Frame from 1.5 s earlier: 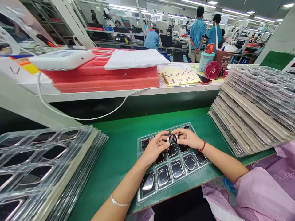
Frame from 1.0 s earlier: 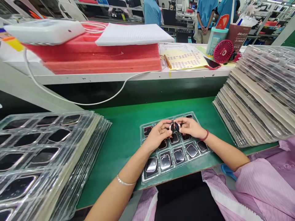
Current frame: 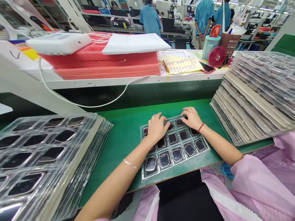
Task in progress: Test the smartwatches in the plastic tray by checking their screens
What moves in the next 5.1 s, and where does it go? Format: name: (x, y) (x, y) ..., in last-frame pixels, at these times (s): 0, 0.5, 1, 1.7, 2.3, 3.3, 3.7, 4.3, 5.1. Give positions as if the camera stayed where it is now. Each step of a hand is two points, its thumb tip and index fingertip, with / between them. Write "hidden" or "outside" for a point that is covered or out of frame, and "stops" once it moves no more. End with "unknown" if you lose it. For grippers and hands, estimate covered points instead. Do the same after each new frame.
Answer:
smartwatch with black screen: (151, 148) (148, 141) (166, 127) (166, 128) (166, 131) (167, 131) (164, 128) stops
smartwatch with black screen: (183, 120) (180, 123) (178, 123) (177, 126) (178, 127) (178, 127) (177, 125) (176, 128) (178, 124)
left hand: (168, 123)/(167, 123) (155, 139)/(153, 139) (166, 127)/(169, 119) (168, 129)/(170, 124) (169, 130)/(170, 125) (171, 130)/(171, 126) (169, 132)/(168, 124) (169, 131)/(167, 125) (168, 130)/(168, 122)
right hand: (183, 118)/(182, 117) (179, 123)/(179, 121) (181, 123)/(175, 119) (177, 127)/(173, 123) (176, 129)/(174, 125) (175, 129)/(174, 126) (177, 130)/(173, 122) (178, 131)/(171, 126) (177, 128)/(173, 122)

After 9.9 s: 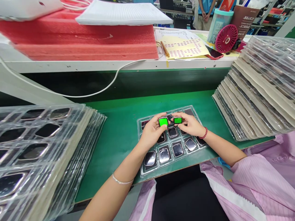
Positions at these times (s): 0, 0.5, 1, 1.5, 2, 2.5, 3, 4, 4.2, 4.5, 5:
left hand: (168, 126)/(167, 114) (169, 126)/(167, 116) (169, 123)/(168, 122) (166, 120)/(168, 117) (169, 125)/(168, 116) (169, 124)/(168, 121) (169, 125)/(167, 115) stops
right hand: (179, 125)/(171, 116) (179, 124)/(171, 117) (178, 121)/(173, 118) (178, 122)/(177, 120) (179, 125)/(175, 116) (179, 123)/(177, 121) (179, 124)/(175, 117) (180, 124)/(174, 117) (181, 124)/(174, 115) stops

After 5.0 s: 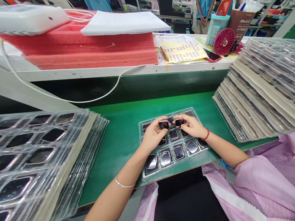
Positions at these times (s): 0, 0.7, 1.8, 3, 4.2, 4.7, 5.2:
smartwatch with black screen: (164, 125) (156, 117) (167, 125) (167, 126) (167, 125) hidden (160, 120)
smartwatch with black screen: (179, 122) (185, 112) (181, 122) (181, 124) (182, 124) (182, 123) (214, 184)
left hand: (169, 130)/(168, 118) (152, 114)/(164, 116) (170, 129)/(170, 119) stops
right hand: (182, 127)/(173, 119) (187, 108)/(178, 114) (180, 127)/(175, 120) (180, 128)/(174, 122) (180, 129)/(174, 121) (180, 126)/(176, 119) unknown

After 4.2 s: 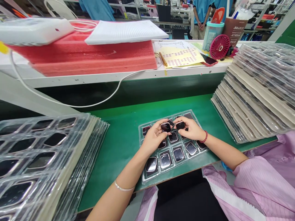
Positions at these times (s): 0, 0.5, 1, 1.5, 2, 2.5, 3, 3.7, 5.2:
smartwatch with black screen: (166, 127) hidden (158, 122) (162, 123) (164, 126) (155, 130) (142, 135) (164, 127) (168, 126)
smartwatch with black screen: (180, 125) (181, 124) (206, 178) (181, 140) (178, 123) (188, 122) (205, 120) (179, 124) (175, 126)

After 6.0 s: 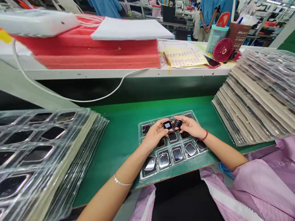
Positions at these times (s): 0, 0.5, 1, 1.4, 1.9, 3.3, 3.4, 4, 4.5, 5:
smartwatch with black screen: (167, 125) (166, 127) (168, 125) (167, 126) (166, 126) (146, 145) (146, 147) stops
smartwatch with black screen: (178, 123) (178, 125) (189, 117) stops
smartwatch with black screen: (161, 142) (161, 142) (161, 142) (161, 142) (161, 142) (161, 142) (161, 142) (161, 142) (160, 142) (161, 127)
smartwatch with black screen: (172, 137) (172, 137) (172, 137) (172, 137) (172, 137) hidden hidden hidden (175, 131) (177, 120)
left hand: (170, 128)/(169, 121) (169, 130)/(169, 122) (166, 124)/(167, 116) (165, 125)/(167, 119) (165, 125)/(167, 120) (148, 141)/(152, 137) (148, 142)/(152, 139) (142, 143)/(146, 140) (161, 143)/(160, 143) (167, 126)/(166, 121)
right hand: (178, 128)/(173, 119) (180, 130)/(174, 120) (189, 114)/(187, 113) (186, 117)/(183, 115) (184, 119)/(181, 119) (169, 142)/(163, 141) (165, 146)/(159, 144) (162, 140)/(162, 141) (175, 134)/(175, 132) (177, 121)/(174, 112)

